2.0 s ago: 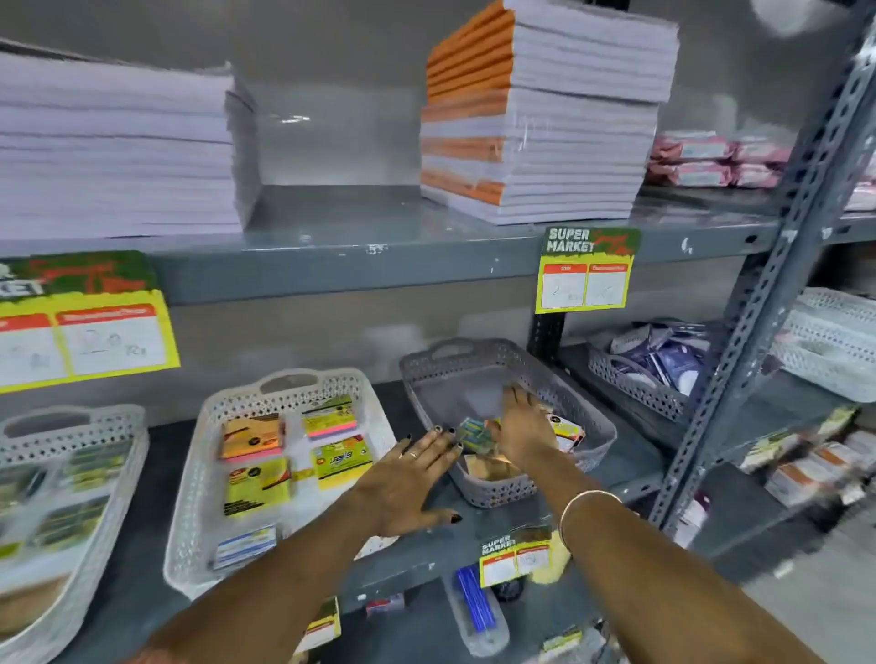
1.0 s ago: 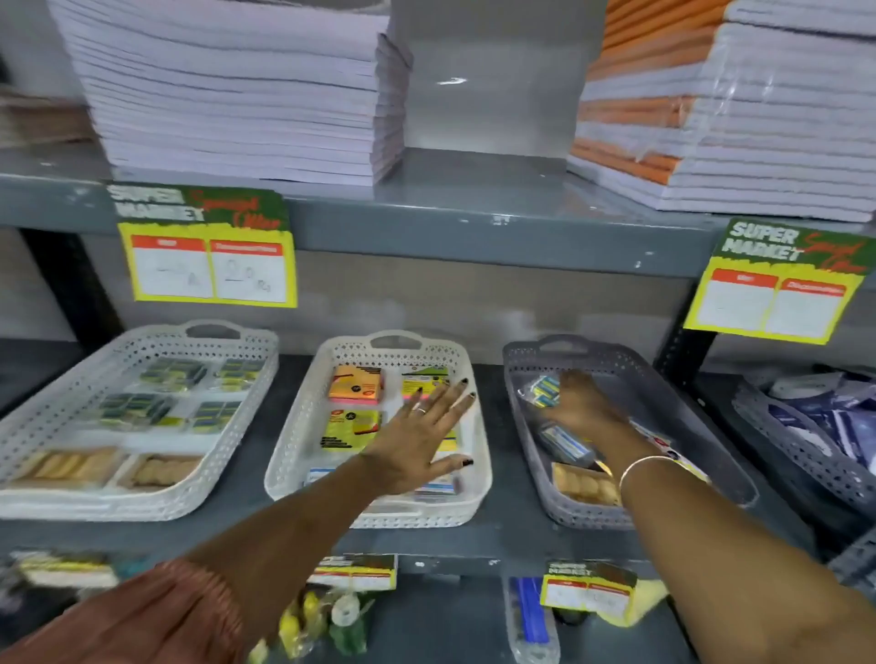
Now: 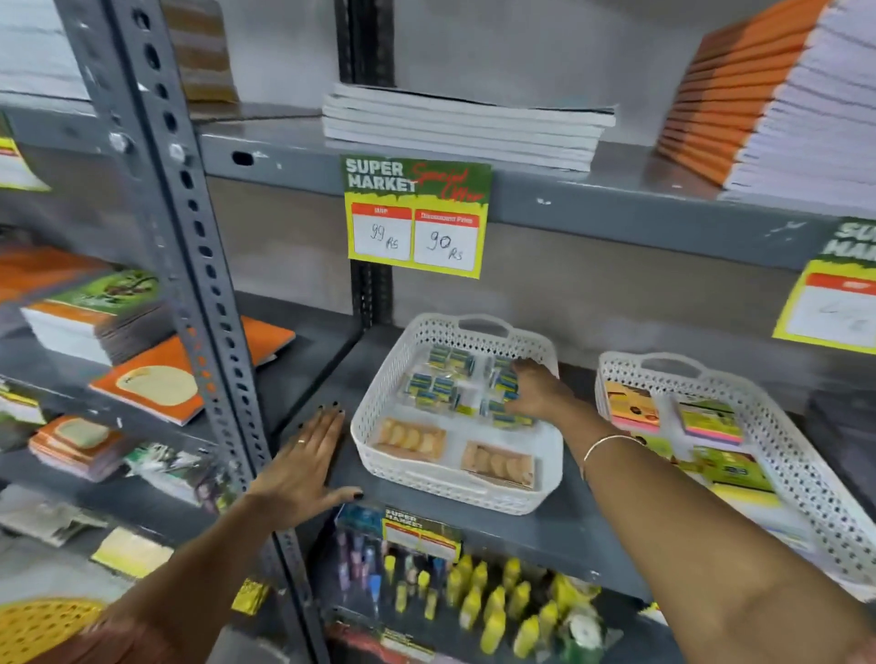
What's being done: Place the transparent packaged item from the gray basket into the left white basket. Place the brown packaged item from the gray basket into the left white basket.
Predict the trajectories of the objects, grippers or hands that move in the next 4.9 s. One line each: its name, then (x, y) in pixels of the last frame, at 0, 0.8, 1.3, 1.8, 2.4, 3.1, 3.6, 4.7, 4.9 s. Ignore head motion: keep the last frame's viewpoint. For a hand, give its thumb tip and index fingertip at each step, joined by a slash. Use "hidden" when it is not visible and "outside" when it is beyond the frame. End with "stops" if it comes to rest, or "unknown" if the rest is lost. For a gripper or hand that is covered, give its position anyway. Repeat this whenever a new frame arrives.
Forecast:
clear pack of green-blue clips: (504, 382) (498, 408) (511, 410) stops
brown packet: outside outside outside outside outside outside outside (476, 446) (478, 453)
left hand: (364, 488)/(338, 408) (363, 498)/(348, 430) (409, 439)/(380, 367) outside/(857, 467) outside outside (704, 498)/(649, 407) (361, 494)/(338, 424) (361, 493)/(339, 423)
right hand: (502, 406)/(512, 374) (506, 428)/(502, 378) (587, 368)/(611, 325) outside outside outside (839, 450)/(847, 435) (471, 461)/(466, 421) (472, 459)/(456, 421)

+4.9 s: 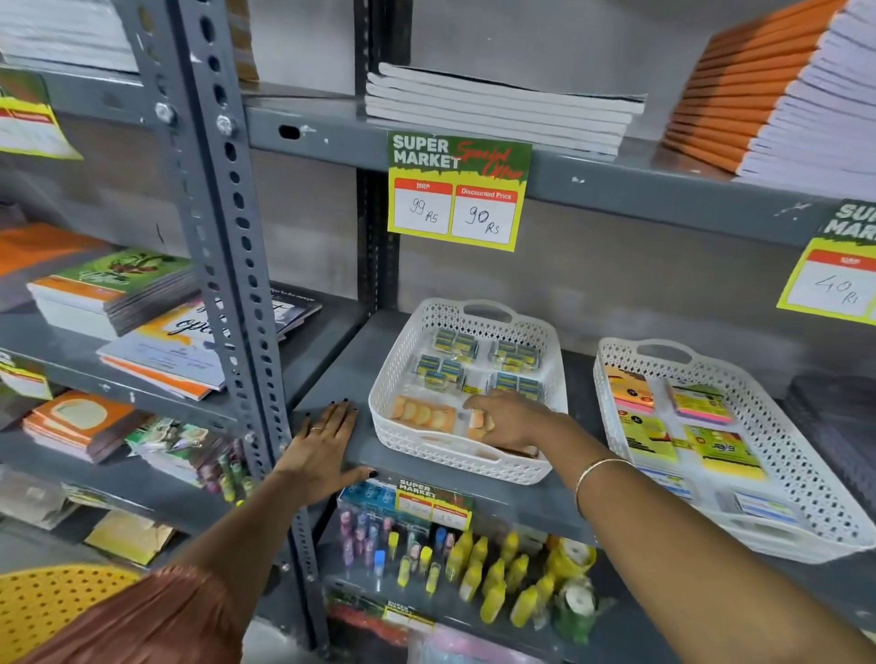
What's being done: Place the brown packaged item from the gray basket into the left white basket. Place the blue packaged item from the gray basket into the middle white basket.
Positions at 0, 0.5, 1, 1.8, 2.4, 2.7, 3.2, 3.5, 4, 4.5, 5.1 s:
brown packet: (487, 429) (492, 426) (514, 432) stops
clear pin box with blue label: outside outside outside outside outside outside (765, 473) (760, 493) (778, 500) (797, 507) (797, 507)
left hand: (375, 466)/(352, 400) (378, 464)/(347, 397) (579, 428)/(543, 355) outside outside outside/(836, 434) (674, 521)/(609, 441) (645, 551)/(598, 467) (644, 549)/(594, 470) (631, 554)/(587, 480) (657, 549)/(602, 468)
right hand: (482, 434)/(466, 399) (485, 439)/(469, 388) (677, 406)/(686, 349) outside outside outside (770, 498)/(749, 456) (769, 515)/(733, 462) (751, 496)/(738, 445) outside outside

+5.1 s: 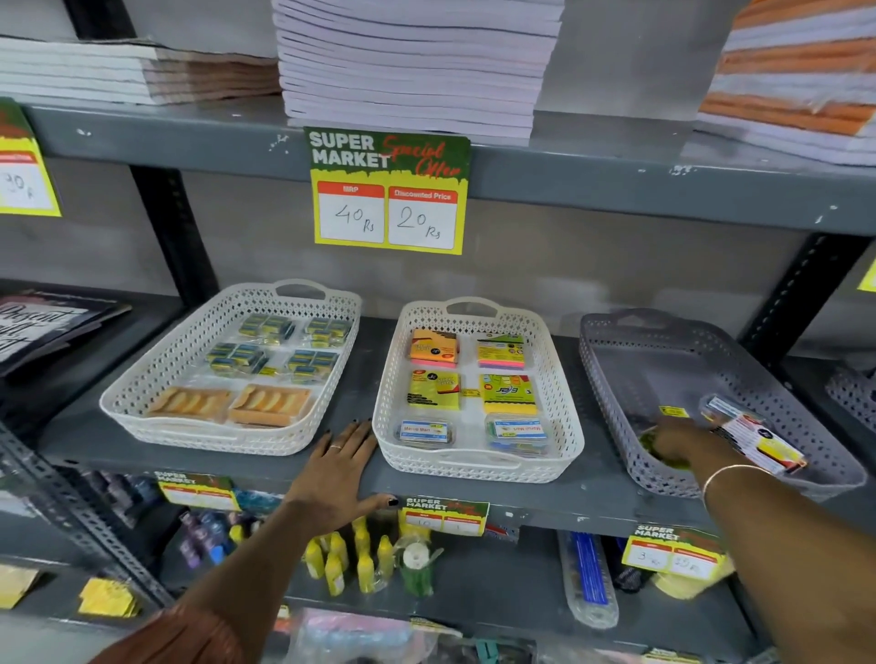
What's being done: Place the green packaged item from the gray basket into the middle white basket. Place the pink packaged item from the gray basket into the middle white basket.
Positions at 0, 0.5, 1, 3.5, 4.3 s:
green sticky-note pack: (657, 445) (578, 339) (419, 381) (433, 386) (433, 386)
pink sticky-note pack: (761, 445) (761, 445) (761, 445) (707, 428) (505, 355)
right hand: (657, 438)/(664, 429) (555, 350)/(586, 323) (424, 404)/(426, 367) (703, 430)/(749, 418) (512, 386)/(512, 334)

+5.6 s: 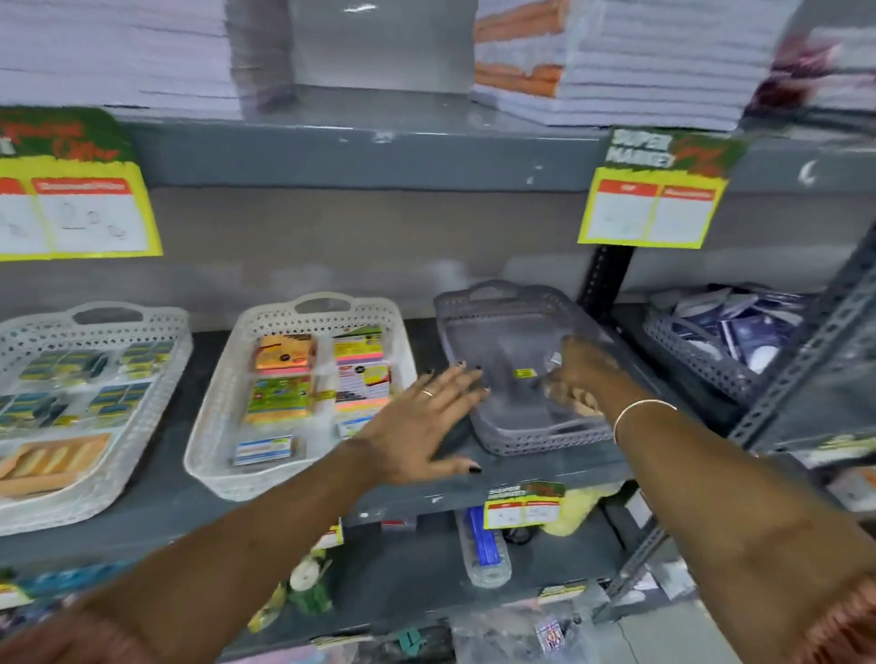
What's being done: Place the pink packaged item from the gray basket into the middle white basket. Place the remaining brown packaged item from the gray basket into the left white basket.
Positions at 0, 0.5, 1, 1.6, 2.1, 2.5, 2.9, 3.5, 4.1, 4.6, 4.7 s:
brown packet: (578, 398) (575, 396) (564, 398) (459, 336) (154, 346) outside outside outside stops
left hand: (482, 463)/(481, 385) (514, 475)/(519, 408) (513, 476)/(516, 409) (367, 442)/(360, 367) outside outside outside (8, 462)/(42, 375) (467, 445)/(466, 377) (485, 453)/(483, 387) (484, 453)/(481, 387)
right hand: (546, 382)/(562, 357) (562, 400)/(576, 365) (559, 405)/(577, 375) (460, 335)/(467, 318) (128, 349)/(163, 334) outside outside (133, 401)/(157, 340) (531, 367)/(544, 341) (558, 366)/(573, 349) (556, 368)/(570, 351)

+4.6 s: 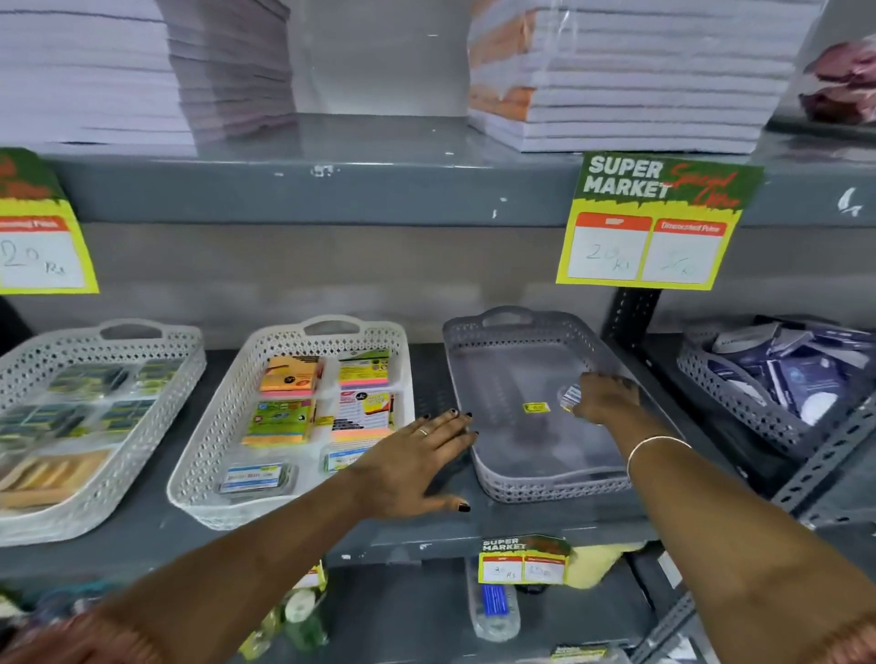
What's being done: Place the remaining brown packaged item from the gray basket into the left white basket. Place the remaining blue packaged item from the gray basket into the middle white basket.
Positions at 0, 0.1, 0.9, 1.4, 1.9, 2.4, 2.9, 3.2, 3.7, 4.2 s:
green sticky-note pack: (281, 420) (281, 420) (281, 420) (281, 420) (281, 420) (281, 420) (281, 420) (284, 422) (297, 421) (298, 420)
pink sticky-note pack: (363, 412) (363, 412) (363, 412) (363, 412) (363, 412) (336, 414) (350, 409) (337, 413) (353, 412) (355, 412)
clear pin box with blue label: (572, 398) (568, 400) (358, 347) (252, 456) (246, 461) (251, 463) (269, 463) (248, 469) stops
left hand: (471, 501)/(477, 426) (470, 500)/(475, 425) (222, 435)/(226, 374) (175, 546)/(182, 472) (177, 566)/(192, 479) (172, 444)/(163, 418) (264, 486)/(276, 447) (283, 450)/(280, 408) (285, 447)/(297, 394) (290, 448)/(305, 392)
right hand: (569, 402)/(587, 384) (567, 404)/(584, 385) (343, 362)/(366, 336) (251, 474)/(257, 437) (256, 489)/(249, 441) (301, 454)/(310, 412) (348, 478)/(338, 436) (321, 443)/(339, 411) (359, 444)/(355, 385) (369, 443)/(352, 385)

